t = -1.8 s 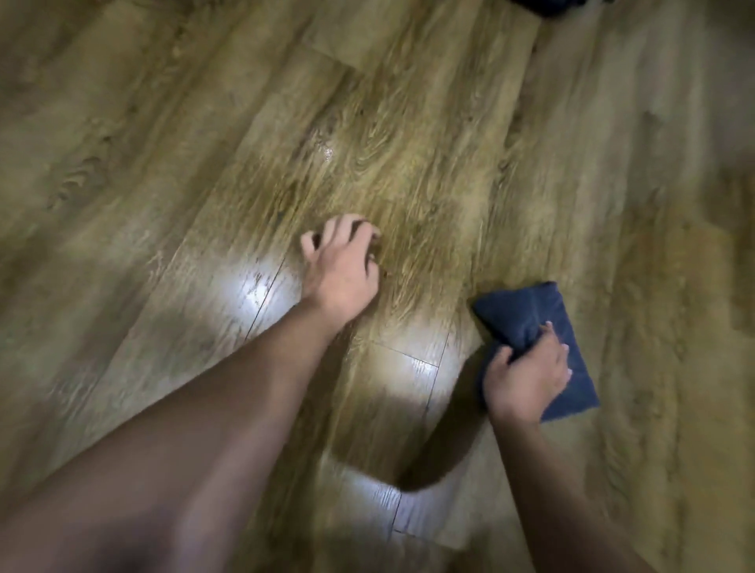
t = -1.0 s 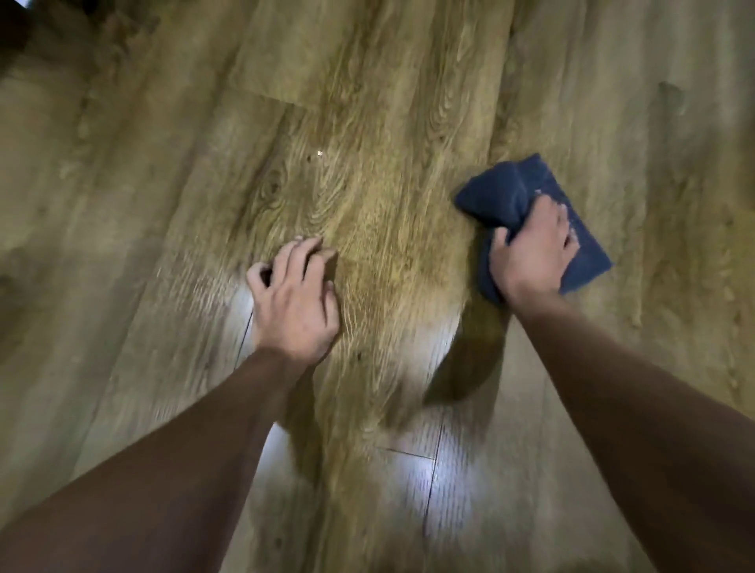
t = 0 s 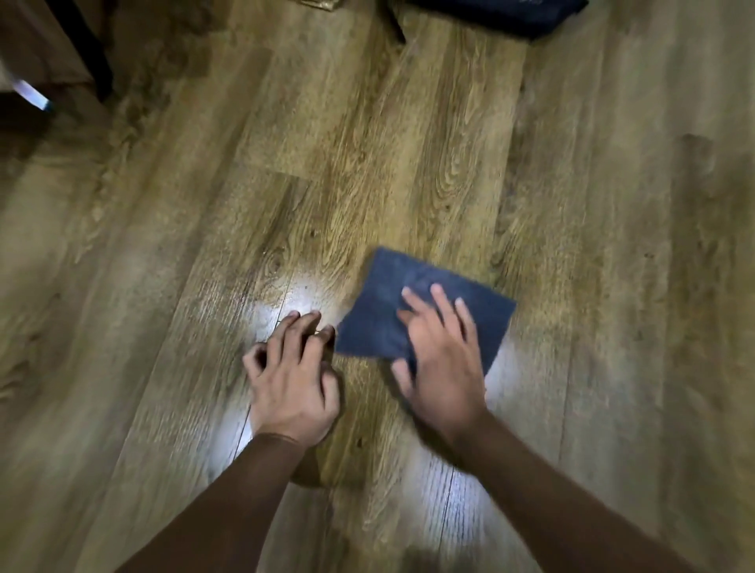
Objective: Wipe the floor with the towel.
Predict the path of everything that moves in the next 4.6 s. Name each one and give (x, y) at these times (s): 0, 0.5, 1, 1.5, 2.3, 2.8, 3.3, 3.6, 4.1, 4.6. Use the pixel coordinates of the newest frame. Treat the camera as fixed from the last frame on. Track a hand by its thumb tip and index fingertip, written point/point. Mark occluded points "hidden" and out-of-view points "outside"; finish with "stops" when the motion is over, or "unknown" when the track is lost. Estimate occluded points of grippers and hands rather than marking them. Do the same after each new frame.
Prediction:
dark blue-gray towel: (429, 321) (425, 326) (303, 332) (287, 246) (306, 338) (245, 347) (204, 159) (217, 357) (215, 353) (171, 374)
left hand: (324, 372)/(323, 343) (193, 273)/(179, 262) (195, 289)/(181, 273) (194, 288)/(182, 274) (148, 278)/(146, 266) (105, 283)/(97, 267) (100, 282)/(95, 265) (110, 293)/(97, 266) (28, 305)/(35, 281) outside
right hand: (399, 354)/(402, 309) (397, 360)/(402, 322) (307, 373)/(281, 343) (271, 278)/(262, 242) (288, 382)/(281, 339) (232, 399)/(213, 364) (178, 184)/(174, 142) (185, 413)/(181, 373) (184, 398)/(184, 362) (151, 428)/(135, 389)

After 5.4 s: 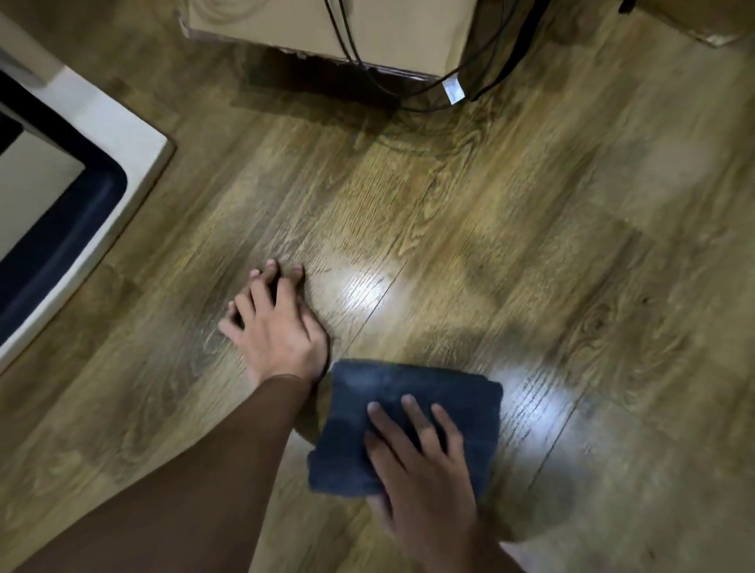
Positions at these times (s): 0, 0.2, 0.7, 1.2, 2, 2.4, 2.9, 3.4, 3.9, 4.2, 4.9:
dark blue-gray towel: (408, 432) (431, 319) (417, 360) (416, 361) (449, 351) (718, 544) outside outside outside outside outside
left hand: (300, 308)/(291, 281) (299, 310)/(290, 286) (297, 311)/(287, 287) (205, 341)/(187, 313) (205, 344)/(197, 322) (608, 434)/(612, 398) (720, 494)/(702, 395) (754, 489)/(725, 431) outside outside (624, 535)/(607, 463)
right hand: (371, 492)/(369, 439) (399, 349)/(407, 303) (374, 398)/(382, 361) (379, 393)/(387, 354) (411, 367)/(423, 323) (651, 542)/(705, 512) outside outside outside outside outside

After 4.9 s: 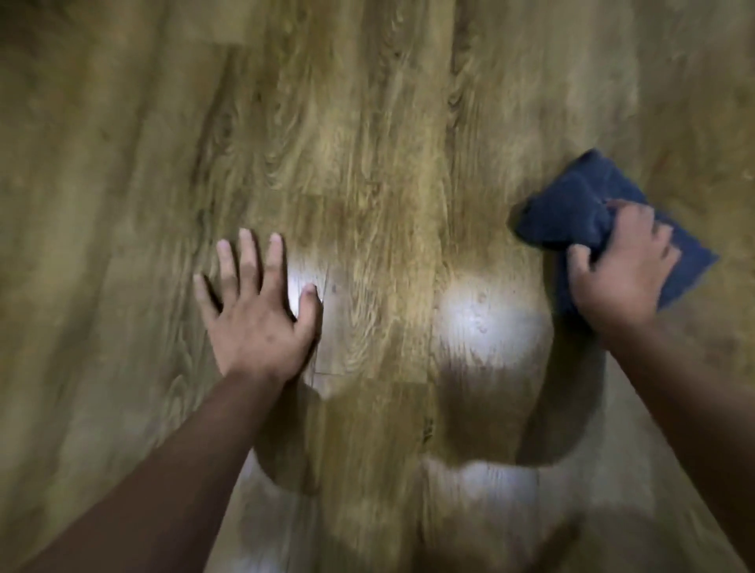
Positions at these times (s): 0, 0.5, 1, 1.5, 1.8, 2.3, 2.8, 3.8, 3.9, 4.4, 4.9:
dark blue-gray towel: (610, 236) (428, 293) (353, 235) (320, 261) (323, 218) (439, 292) (507, 196) (525, 114) (527, 148) (520, 387) (506, 493)
left hand: (306, 287)/(271, 238) (296, 288)/(285, 272) (168, 251)/(180, 245) unknown
right hand: (580, 242)/(608, 212) (398, 346)/(397, 298) (314, 272)/(319, 228) (300, 293)/(289, 249) (282, 254)/(288, 208) (410, 330)/(406, 289) (475, 205)/(481, 169) (513, 123)/(518, 77) (509, 166)/(518, 118) (493, 425)/(501, 354) (487, 520)/(481, 447)

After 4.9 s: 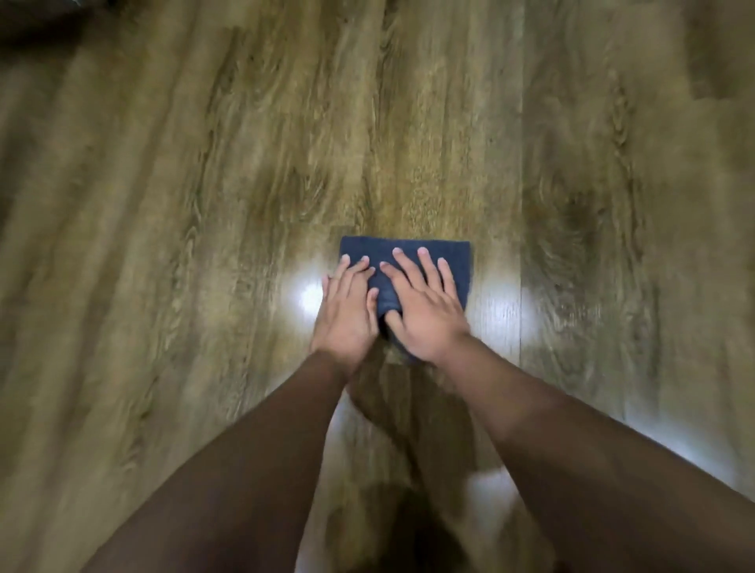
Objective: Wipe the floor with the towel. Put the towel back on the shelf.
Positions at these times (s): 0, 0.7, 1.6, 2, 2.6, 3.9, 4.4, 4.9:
dark blue-gray towel: (405, 289) (399, 550) hidden hidden hidden hidden hidden hidden
left hand: (370, 284)/(369, 269) (363, 527)/(358, 517) unknown
right hand: (390, 306)/(387, 259) (375, 565)/(378, 500) unknown

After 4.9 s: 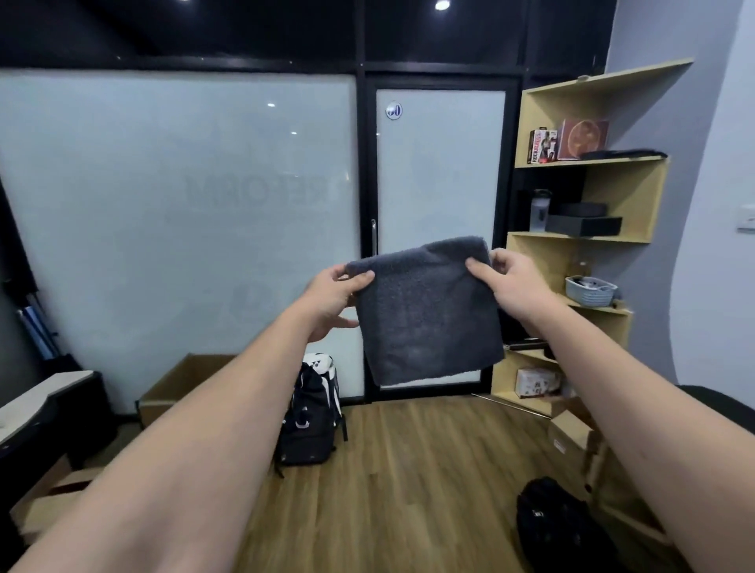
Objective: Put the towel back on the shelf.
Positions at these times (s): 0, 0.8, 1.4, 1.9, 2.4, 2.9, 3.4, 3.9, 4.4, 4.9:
dark blue-gray towel: (428, 311) (512, 277) (502, 261) (523, 266) (537, 280) (542, 288) (543, 290) stops
left hand: (373, 275)/(370, 272) (480, 247)/(481, 251) (482, 240)/(483, 242) (506, 248)/(507, 251) (527, 274)/(528, 277) (531, 283)/(531, 285) (536, 287)/(531, 282) stops
right hand: (466, 258)/(473, 272) (545, 243)/(539, 255) (525, 248)/(524, 245) (540, 255)/(541, 253) (552, 269)/(553, 269) (553, 279)/(554, 278) (545, 289)/(549, 284) (549, 291)/(553, 289) (547, 291)/(553, 289) (541, 290)/(544, 288)

